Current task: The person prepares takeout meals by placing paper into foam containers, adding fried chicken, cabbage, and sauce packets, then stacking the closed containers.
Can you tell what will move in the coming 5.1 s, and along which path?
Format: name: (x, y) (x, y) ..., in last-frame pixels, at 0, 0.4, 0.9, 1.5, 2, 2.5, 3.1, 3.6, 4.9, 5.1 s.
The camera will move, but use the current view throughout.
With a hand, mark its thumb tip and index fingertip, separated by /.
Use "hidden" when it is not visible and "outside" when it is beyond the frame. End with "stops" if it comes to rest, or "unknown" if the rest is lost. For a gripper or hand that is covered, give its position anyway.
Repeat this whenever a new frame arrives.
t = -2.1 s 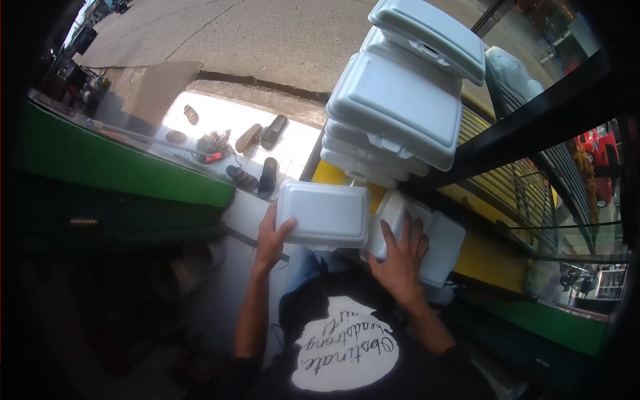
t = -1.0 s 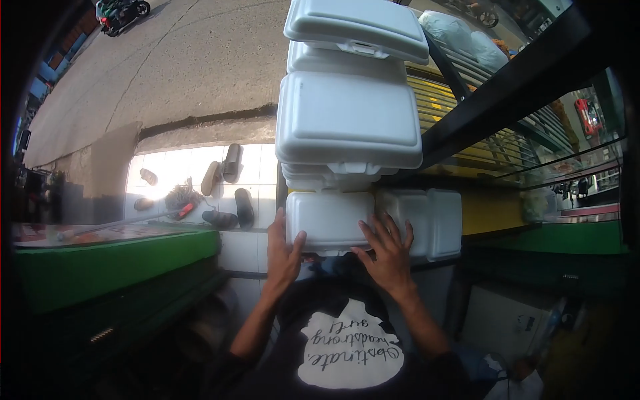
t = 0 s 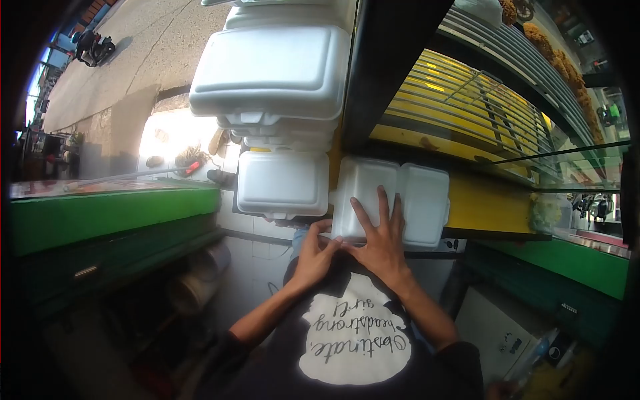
open white foam container: (370, 200) (373, 202) (461, 241) (491, 300) (507, 240) (506, 217) (535, 217) (535, 217) (511, 218) (509, 217)
left hand: (339, 237)/(332, 225) (361, 266)/(358, 237) (375, 264)/(370, 219) (480, 275)/(485, 249) (480, 212)/(484, 189) (476, 202)/(466, 178) (505, 190)/(497, 171) (519, 194)/(519, 169) (500, 246)/(505, 203) unknown
right hand: (346, 246)/(352, 201) (354, 249)/(376, 203) (466, 270)/(497, 269) (483, 322)/(482, 317) (518, 268)/(521, 261) (523, 237)/(523, 228) (566, 231)/(565, 215) (587, 206)/(593, 186) (565, 136)/(568, 124) (561, 138)/(564, 127)

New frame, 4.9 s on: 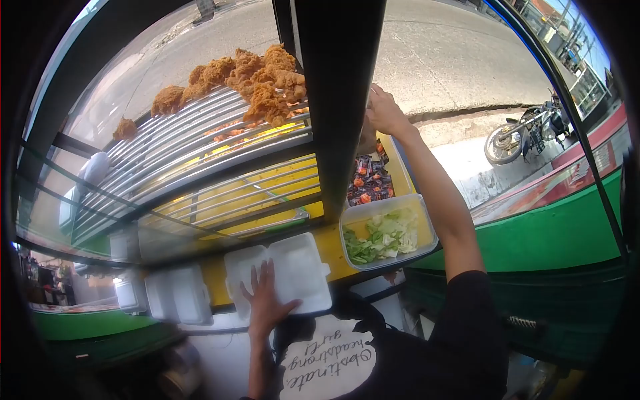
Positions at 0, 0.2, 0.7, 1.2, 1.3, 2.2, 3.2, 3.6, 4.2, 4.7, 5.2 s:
open white foam container: (275, 278) (275, 277) (276, 274) (276, 274) (276, 274) (276, 277) (275, 280) (276, 278) (258, 298) (235, 329) (225, 328)
brown paper sheet: (366, 135) (358, 127) (371, 134) (309, 298) (299, 299) (295, 273) (302, 280) (303, 281) (277, 300) (251, 313) (242, 314)
sliding glass door: (215, 165) (215, 165) (215, 165) (215, 165) (215, 165) (215, 165) (215, 165) (215, 165) (215, 165) (147, 231) (128, 240)
right hand: (363, 109)/(362, 89) (361, 116)/(359, 98) (383, 127)/(378, 121) (329, 349)/(312, 340) (320, 348)/(305, 337) (317, 265)/(316, 260) (320, 279)/(312, 257) (314, 278)/(308, 259) (294, 297)/(289, 274) (234, 274)/(240, 228) (231, 271)/(223, 235)

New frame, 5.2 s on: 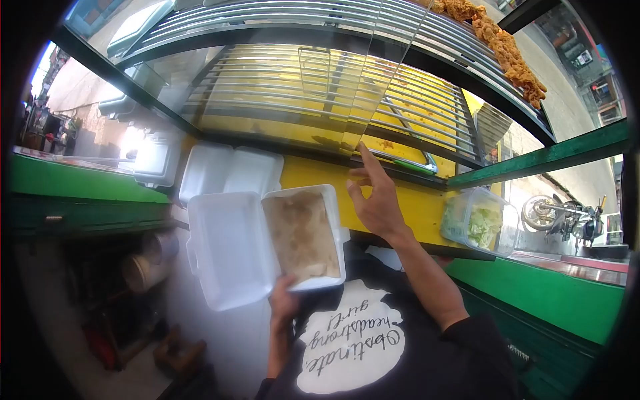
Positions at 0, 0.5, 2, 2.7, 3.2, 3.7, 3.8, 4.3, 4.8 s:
open white foam container: (268, 243) (280, 232) (282, 215) (300, 204) (307, 202) (308, 204) (310, 205) (309, 206) (302, 211)
brown paper sheet: (303, 235) (316, 230) (317, 218) (332, 215) (335, 214) (333, 221) (336, 222) (331, 228) (327, 230)
metal tongs with green grip: (402, 162) (387, 154) hidden (468, 127) (409, 235) (387, 228) (388, 227) (393, 233) (438, 255)
fried chicken piece: hidden hidden hidden hidden (358, 185) (329, 188) (330, 190) (337, 198) (336, 204)
sliding glass door: (275, 72) (297, 60) stops
left hand: (287, 273)/(294, 267) (294, 273)/(297, 269) (294, 263)/(295, 257) (296, 259)/(304, 250) (300, 257)/(308, 250) (303, 248)/(310, 253) (304, 249)/(310, 253) (296, 253)/(307, 252) (291, 262)/(304, 253)
right hand: (350, 186)/(366, 143) (382, 155)/(411, 124) (462, 98)/(465, 83) (474, 156)/(488, 141) (428, 281)/(442, 249) (407, 260)/(414, 231) (408, 260)/(415, 232) (411, 265)/(417, 237) (457, 293)/(468, 263)

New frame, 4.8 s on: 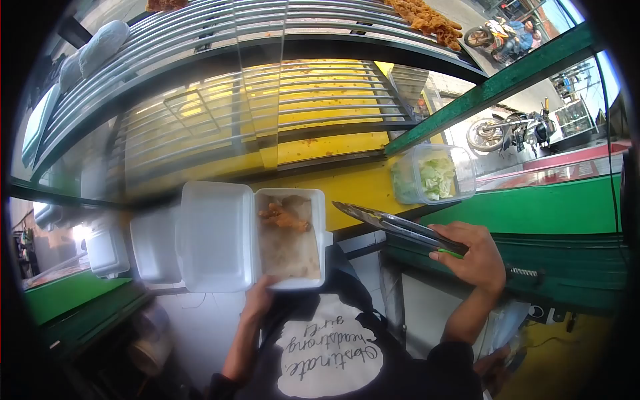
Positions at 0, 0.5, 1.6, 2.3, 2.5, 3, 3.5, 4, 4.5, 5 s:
open white foam container: (255, 238) (297, 232) (306, 240) (318, 239) (331, 235) (341, 229) (343, 229) (327, 235) (320, 234) (328, 232)
brown paper sheet: (287, 245) (332, 238) (340, 238) (350, 235) (361, 233) (372, 230) (371, 222) (356, 223) (349, 224) (357, 221)
metal tongs with green grip: (402, 228) (494, 191) (477, 179) (482, 181) (490, 179) (498, 191) (466, 206) (477, 180) (473, 177) (489, 184)
fried chicken piece: (284, 217) (328, 210) (329, 213) (340, 211) (351, 208) (362, 206) (363, 203) (347, 206) (342, 205) (349, 205)
small bunch of cabbage pieces: hidden hidden hidden (454, 188) (456, 184) (450, 196) (372, 229) (358, 232) (353, 233) (359, 233)
left hand: (268, 290)/(276, 276) (321, 279)/(320, 275) (335, 281)/(336, 274) (345, 275)/(343, 266) (356, 270)/(356, 263) (364, 262)/(368, 261) (372, 262)/(372, 263) (357, 271)/(356, 267) (350, 269)/(352, 266) (356, 267)/(356, 266)
right hand: (437, 258)/(434, 226) (520, 212)/(518, 189) (492, 181)/(491, 176) (495, 180)/(495, 184) (510, 179)/(507, 181) (530, 200)/(528, 178) (499, 210)/(490, 189) (491, 180)/(489, 178) (487, 180)/(487, 182) (508, 192)/(504, 178)

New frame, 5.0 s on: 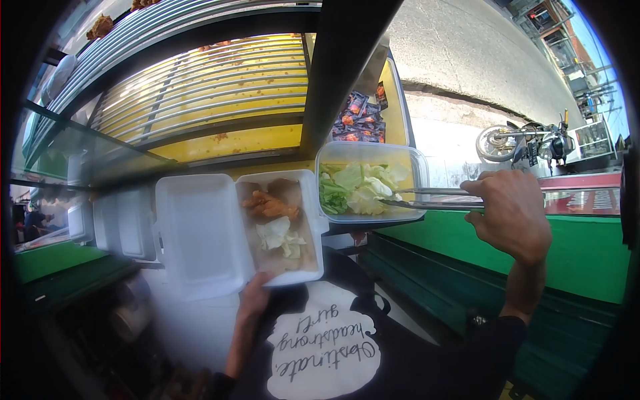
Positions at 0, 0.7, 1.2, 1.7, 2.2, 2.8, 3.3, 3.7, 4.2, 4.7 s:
open white foam container: (243, 232) (250, 229) (243, 231) (240, 229) (214, 245) (170, 247) (152, 238) (153, 237) (164, 227) (192, 226)
brown paper sheet: (279, 225) (283, 223) (277, 223) (274, 219) (245, 237) (195, 244) (179, 236) (183, 232) (196, 223) (228, 219)
metal tongs with green grip: (450, 199) (424, 213) (349, 231) (324, 230) (221, 159) (228, 140) stops
fried chicken piece: (271, 206) (275, 203) (267, 203) (265, 202) (237, 220) (189, 226) (176, 218) (180, 218) (193, 208) (224, 203)
small bunch of cabbage pieces: (279, 238) (283, 235) (270, 248) (261, 258) (253, 266) (196, 273) (182, 265) (188, 266) (198, 257) (236, 253)
bunch of pale cabbage leaves: (377, 190) (330, 197) (264, 241) (252, 242) (240, 247) (189, 253) (175, 244) (180, 245) (191, 235) (225, 233)
sliding glass door: (80, 155) (80, 155) (80, 155) (80, 155) (80, 155) (80, 155) (122, 103) (180, 88) (200, 89) (176, 98)
left hand: (267, 275)/(271, 273) (272, 274)/(279, 273) (270, 273)/(277, 266) (264, 269)/(272, 260) (238, 289)/(240, 280) (182, 285)/(195, 284) (167, 281)/(174, 275) (171, 283)/(178, 271) (183, 278)/(183, 266) (222, 273)/(219, 265)
right hand: (475, 216)/(472, 192) (482, 225)/(479, 187) (405, 246)/(399, 214) (370, 249)/(364, 221) (246, 185)/(253, 160) (202, 166)/(195, 146) (80, 139)/(64, 137) (131, 106)/(111, 95) (215, 77)/(195, 51) (380, 88)/(377, 80)

